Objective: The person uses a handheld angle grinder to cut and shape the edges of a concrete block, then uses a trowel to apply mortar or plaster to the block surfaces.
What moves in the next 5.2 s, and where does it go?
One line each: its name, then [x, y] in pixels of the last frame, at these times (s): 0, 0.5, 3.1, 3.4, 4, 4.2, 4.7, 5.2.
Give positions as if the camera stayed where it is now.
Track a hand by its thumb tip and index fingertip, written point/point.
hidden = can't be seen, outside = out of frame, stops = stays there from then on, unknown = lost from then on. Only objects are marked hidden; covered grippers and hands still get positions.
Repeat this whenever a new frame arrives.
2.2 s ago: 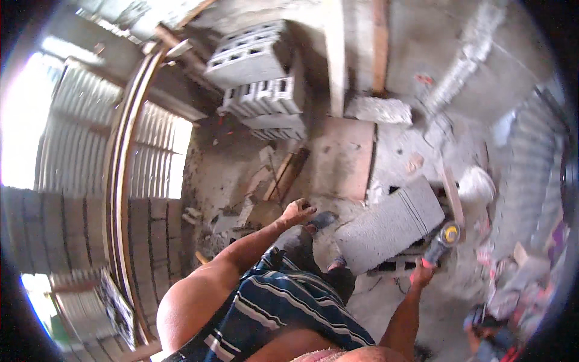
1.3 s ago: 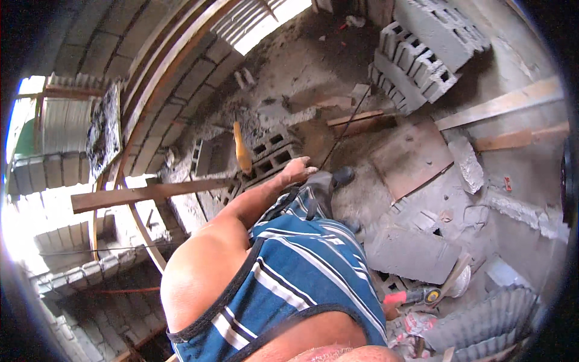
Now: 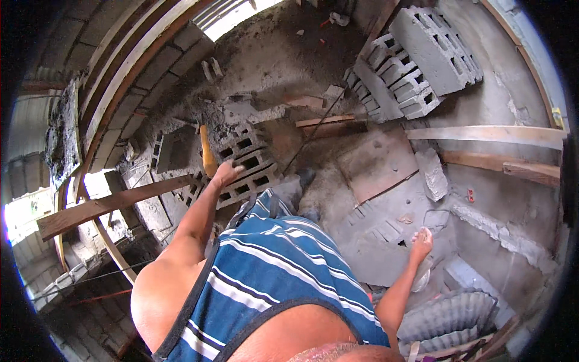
steel trowel with yellow handle: hidden hidden hidden hidden [401, 231] [405, 269] [394, 296] [369, 320]
left hand: [243, 166]/[236, 163] [206, 63]/[198, 60] unknown
right hand: [421, 228]/[421, 227] [395, 196]/[396, 198] outside outside [430, 204]/[422, 207] [408, 265]/[402, 265] [383, 294]/[376, 296] [356, 319]/[353, 315]

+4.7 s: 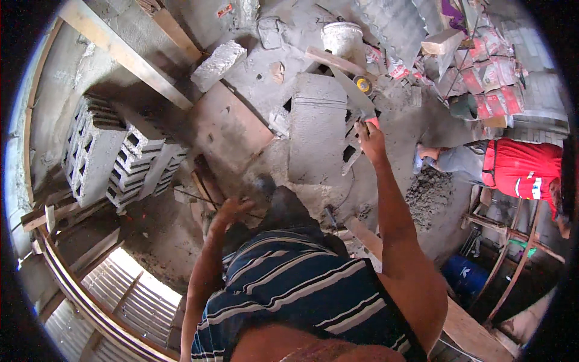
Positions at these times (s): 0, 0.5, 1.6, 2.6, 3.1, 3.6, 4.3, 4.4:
steel trowel with yellow handle: [358, 102] [392, 138] [302, 89] [305, 93] [299, 77] [307, 91] [303, 85] [294, 73]
grey concrete block with scored lines: [318, 129] [318, 129] [305, 132] [306, 132] [304, 134] [307, 134] [306, 134] [303, 136]
left hand: [247, 206]/[250, 192] [305, 177]/[306, 177] [276, 160]/[271, 162] [277, 160]/[273, 161] [277, 161]/[274, 162] [279, 159]/[275, 158] [277, 160]/[272, 161] [275, 163]/[272, 163]
right hand: [356, 122]/[361, 126] [389, 160]/[385, 164] [321, 115]/[325, 101] [316, 110]/[319, 99] [313, 108]/[317, 97] [323, 113]/[328, 105] [318, 107]/[322, 99] [311, 103]/[313, 91]

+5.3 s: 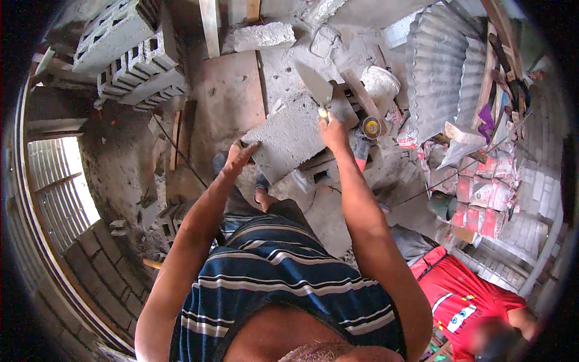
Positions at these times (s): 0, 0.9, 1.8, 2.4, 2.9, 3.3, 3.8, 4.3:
steel trowel with yellow handle: [319, 92] [327, 88] [319, 71] [321, 83] [328, 82] [328, 114] [325, 108] [317, 75]
right hand: [320, 115]/[326, 113] [320, 115]/[328, 117] [313, 105]/[322, 108] [319, 106]/[327, 111] [319, 116]/[327, 121] [331, 132]/[337, 134] [326, 132]/[335, 136] [314, 109]/[324, 112]

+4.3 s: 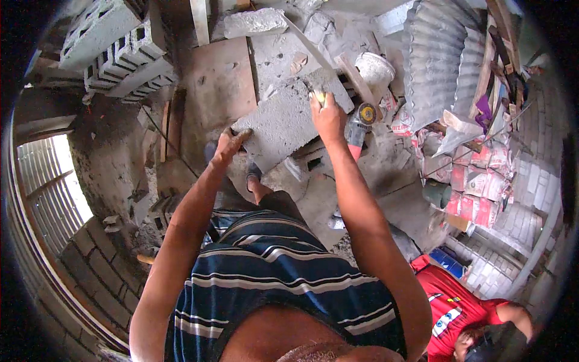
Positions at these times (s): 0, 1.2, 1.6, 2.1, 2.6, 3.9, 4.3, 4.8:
steel trowel with yellow handle: [316, 62] [322, 95] [322, 102] [316, 91] [324, 96] [344, 68] [344, 71] [358, 115]
right hand: [311, 96]/[322, 100] [320, 121]/[329, 126] [320, 119]/[331, 121] [312, 115]/[323, 119] [320, 119]/[328, 123] [328, 99]/[331, 102] [329, 106]/[334, 109] [335, 138]/[341, 143]

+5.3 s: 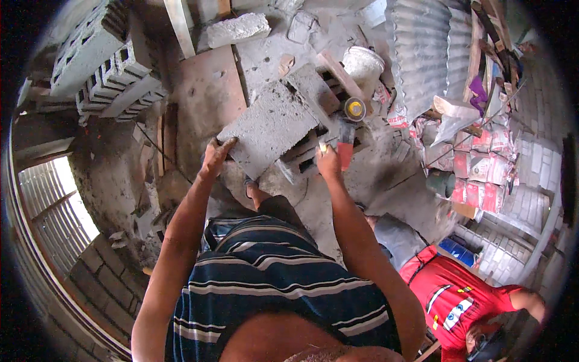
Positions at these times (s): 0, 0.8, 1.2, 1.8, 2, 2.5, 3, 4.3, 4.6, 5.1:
steel trowel with yellow handle: [321, 119] [322, 120] [322, 122] [333, 114] [323, 121] [326, 125] [333, 157] [315, 144] [332, 127] [323, 154]
grey concrete block with scored lines: [277, 120] [275, 122] [276, 122] [274, 123] [277, 123] [276, 121] [274, 113] [286, 111] [275, 110] [277, 109]
left hand: [235, 137]/[231, 138] [235, 137]/[233, 136] [234, 138]/[229, 139] [232, 137]/[229, 136] [234, 137]/[231, 136] [229, 138]/[225, 138] [225, 116]/[223, 117] [237, 123]/[236, 115] [233, 126]/[227, 114] [235, 123]/[230, 116]
right hand: [316, 144]/[325, 147] [316, 148]/[323, 151] [315, 146]/[324, 149] [320, 140]/[327, 145] [321, 146]/[328, 150] [318, 154]/[326, 156] [323, 182]/[328, 185] [305, 156]/[310, 159] [309, 146]/[312, 152] [309, 176]/[316, 177]

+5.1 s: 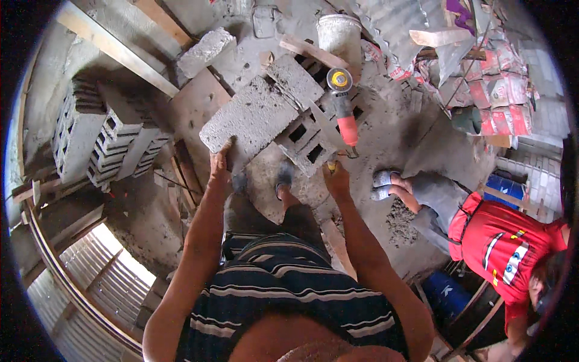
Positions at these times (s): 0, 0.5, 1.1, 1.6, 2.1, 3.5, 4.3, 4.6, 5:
red and grey angle grinder: [343, 107] [343, 107] [343, 107] [343, 107] [334, 107] [335, 138] [334, 160] [343, 154] [338, 138]
steel trowel with yellow handle: [328, 136] [349, 152] [307, 158] [371, 146] [353, 116] [362, 113] stops
grey concrete block with scored lines: [260, 112] [266, 110] [275, 101] [266, 104] stops
left hand: [231, 140]/[226, 134] [242, 133]/[231, 126] [250, 142]/[245, 143] [329, 136]/[313, 127] [331, 117]/[320, 118] [329, 158]/[337, 150] [338, 173]/[338, 166] [349, 172]/[344, 149] [346, 161]/[322, 143]
right hand: [322, 163]/[330, 162] [335, 180]/[342, 181] [323, 169]/[327, 166] [372, 168]/[371, 172] [348, 137]/[349, 139] [346, 125]/[330, 125] [358, 128]/[327, 125] [364, 127]/[334, 120] [332, 128]/[330, 125]

